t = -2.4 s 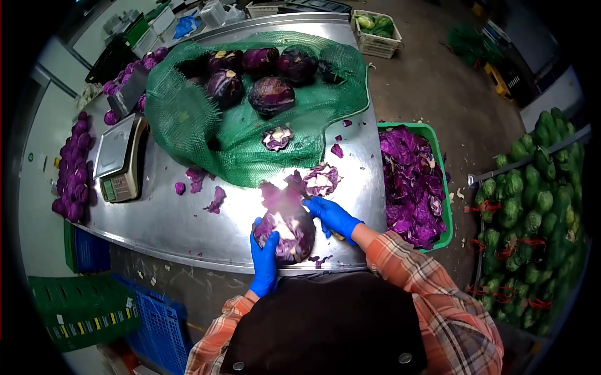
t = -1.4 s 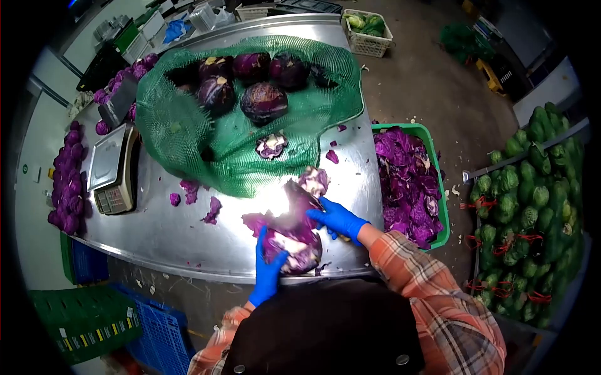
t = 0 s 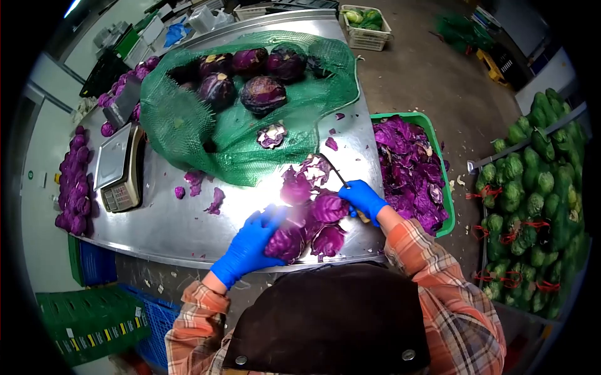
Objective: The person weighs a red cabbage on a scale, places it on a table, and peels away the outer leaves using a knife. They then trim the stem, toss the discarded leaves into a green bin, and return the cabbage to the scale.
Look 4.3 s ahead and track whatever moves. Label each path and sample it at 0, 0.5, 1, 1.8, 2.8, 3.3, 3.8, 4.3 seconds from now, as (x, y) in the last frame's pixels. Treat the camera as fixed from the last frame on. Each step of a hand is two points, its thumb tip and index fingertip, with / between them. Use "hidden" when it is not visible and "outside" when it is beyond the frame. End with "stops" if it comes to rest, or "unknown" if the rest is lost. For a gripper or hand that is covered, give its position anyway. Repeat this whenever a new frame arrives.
red cabbage: (285, 238) (293, 220) (297, 214) (304, 212) (302, 212) (301, 209) (300, 230) (285, 231)
knife with wooden handle: (344, 184) hidden hidden hidden hidden (309, 162) hidden hidden
loose purple cabbage leaves: (327, 210) (326, 172) (326, 172) (326, 172) (326, 172) (326, 172) (318, 193) (320, 182)
left hand: (285, 261)/(285, 205) (272, 214)/(265, 204) (317, 232)/(269, 196) (318, 224)/(280, 198) (305, 220)/(289, 195) (310, 223)/(280, 191) (324, 249)/(302, 198) (288, 237)/(259, 213)
right hand: (338, 194)/(341, 200) (314, 220)/(309, 195) (306, 209)/(302, 189) (321, 212)/(326, 192) (314, 198)/(310, 173) (302, 169)/(307, 163) (319, 177)/(322, 170) (334, 181)/(342, 157)

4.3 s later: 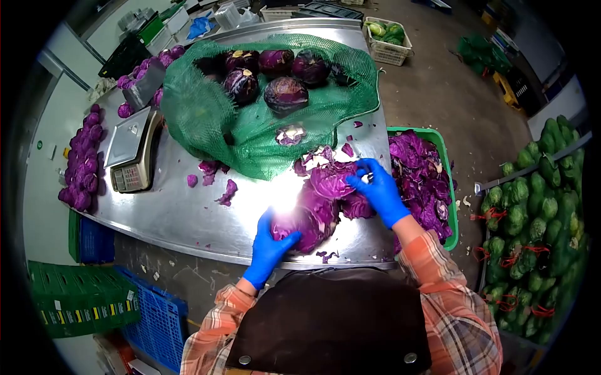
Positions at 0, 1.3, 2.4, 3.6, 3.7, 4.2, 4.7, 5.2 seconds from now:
red cabbage: (296, 228) (305, 223) (310, 219) (320, 212) (320, 211) (325, 212) (326, 215) (315, 227)
knife with wooden handle: hidden (327, 208) hidden hidden hidden hidden (381, 189) (362, 192)
loose purple cabbage leaves: (336, 183) (383, 169) stops
left hand: (298, 234)/(271, 208) (289, 225)/(304, 234) (316, 220)/(290, 197) (323, 227)/(306, 189) (323, 226)/(308, 187) (327, 221)/(312, 188) (325, 229)/(316, 189) (302, 248)/(303, 200)
right hand: (349, 183)/(358, 162) (323, 215)/(320, 196) (318, 205)/(318, 186) (328, 212)/(322, 185) (329, 206)/(325, 185) (355, 204)/(353, 192) (383, 195)/(386, 197) (346, 201)/(348, 191)

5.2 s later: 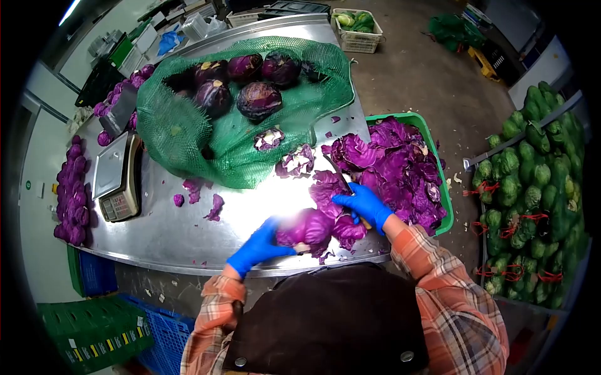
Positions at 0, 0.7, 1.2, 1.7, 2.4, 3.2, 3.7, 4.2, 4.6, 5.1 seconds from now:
red cabbage: (305, 232) (278, 249) (289, 231) (290, 231) (280, 229) (278, 224) (280, 219) stops
knife with wooden handle: (347, 188) (347, 180) hidden hidden (306, 206) (298, 213) (295, 212) (296, 202) (311, 192) hidden
loose purple cabbage leaves: (362, 164) (320, 198) (326, 155) stops
left hand: (295, 254)/(289, 205) (293, 269)/(257, 228) (306, 247)/(272, 219) (303, 250)/(267, 215) (293, 245)/(252, 217) (279, 229)/(257, 212) (295, 221)/(250, 202) (296, 214)/(257, 195) (288, 232)/(250, 206) (285, 222)/(260, 198)
right hand: (333, 200)/(333, 189) (334, 188)/(333, 194) (301, 232)/(301, 203) (308, 197)/(309, 198) (303, 221)/(299, 215) (297, 223)/(291, 202) (299, 220)/(299, 199) (299, 205)/(299, 198) (306, 198)/(308, 192) (316, 212)/(311, 188)

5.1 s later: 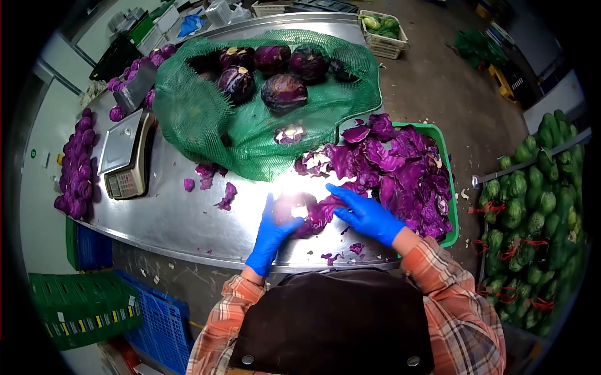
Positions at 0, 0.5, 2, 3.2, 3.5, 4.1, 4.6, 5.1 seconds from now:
red cabbage: (296, 214) (294, 213) (282, 224) (263, 231) (263, 230) (260, 223) (262, 229) (257, 227)
knife with wooden handle: hidden hidden (303, 202) hidden hidden (306, 202) (300, 210) (291, 220)
left hand: (302, 220)/(278, 193) (309, 218)/(288, 191) (289, 247)/(262, 199) (273, 239)/(236, 217) (269, 233)/(236, 215) (245, 219)/(240, 208) (232, 231)/(245, 211) (225, 226)/(248, 210)
right hand: (335, 213)/(332, 189) (308, 185)/(305, 178) (296, 220)/(296, 207) (330, 198)/(335, 174) (282, 237)/(279, 211) (301, 221)/(301, 210) (272, 224)/(271, 198) (290, 243)/(285, 245)

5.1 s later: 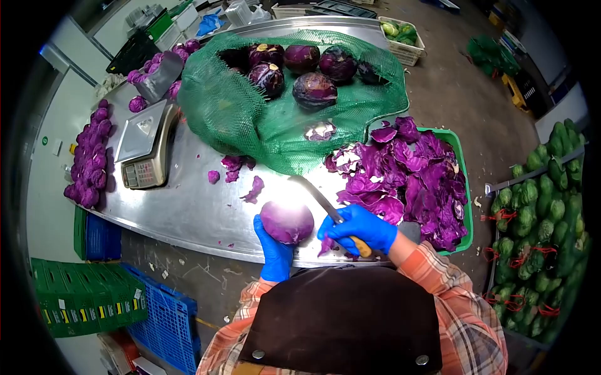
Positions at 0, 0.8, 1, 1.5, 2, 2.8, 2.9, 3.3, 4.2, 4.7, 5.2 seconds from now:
red cabbage: (286, 220) (279, 215) (281, 218) (298, 225) (301, 213) (298, 212) (297, 210) (290, 208) (188, 210) (125, 140) (124, 144)
knife with wooden handle: (330, 210) (310, 211) (310, 211) (311, 212) (328, 190) (314, 185) (316, 183) (324, 179) (241, 181) (211, 198) (209, 197)
left hand: (254, 218)/(277, 203) (250, 212)/(281, 202) (252, 212)/(283, 202) (270, 215)/(299, 213) (311, 229)/(276, 201) (297, 210)/(287, 192) (296, 207)/(287, 191) (272, 199)/(281, 197) (180, 219)/(183, 199) (127, 142)/(114, 139) (141, 187)/(131, 183)
right hand: (328, 233)/(321, 235) (295, 215)/(291, 200) (287, 218)/(279, 196) (305, 221)/(305, 210) (317, 201)/(318, 191) (306, 204)/(309, 187) (307, 205)/(307, 187) (319, 190)/(313, 180) (236, 193)/(238, 194) (206, 204)/(207, 206) (204, 203)/(205, 207)

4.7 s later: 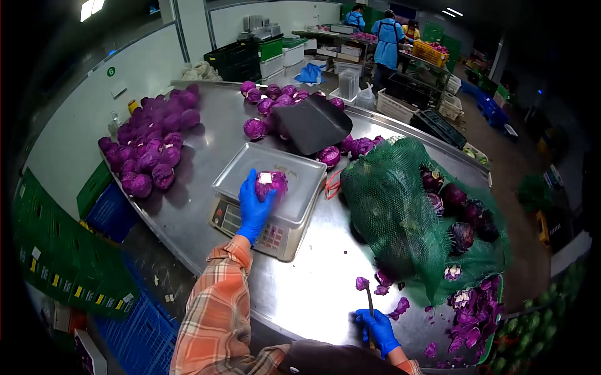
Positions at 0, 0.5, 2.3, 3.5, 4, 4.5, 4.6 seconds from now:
knife with wooden handle: (371, 310) (364, 306) hidden (436, 343) (419, 361) (484, 319) (491, 309)
cut cabbage stem end: (461, 299) (461, 299) (461, 299) (461, 299) (466, 299) (484, 283) (484, 283)
left hand: (276, 192)/(253, 171) (275, 261)/(256, 245) (160, 129)/(173, 126) (412, 320)/(422, 292) (459, 318)/(466, 298) (509, 304)/(509, 293) (517, 295)/(517, 290)
right hand: (365, 314)/(359, 314) (356, 311)/(350, 312) (346, 293)/(343, 298) (432, 346)/(426, 348) (423, 367)/(420, 366) (481, 326)/(475, 330) (490, 317)/(486, 320)

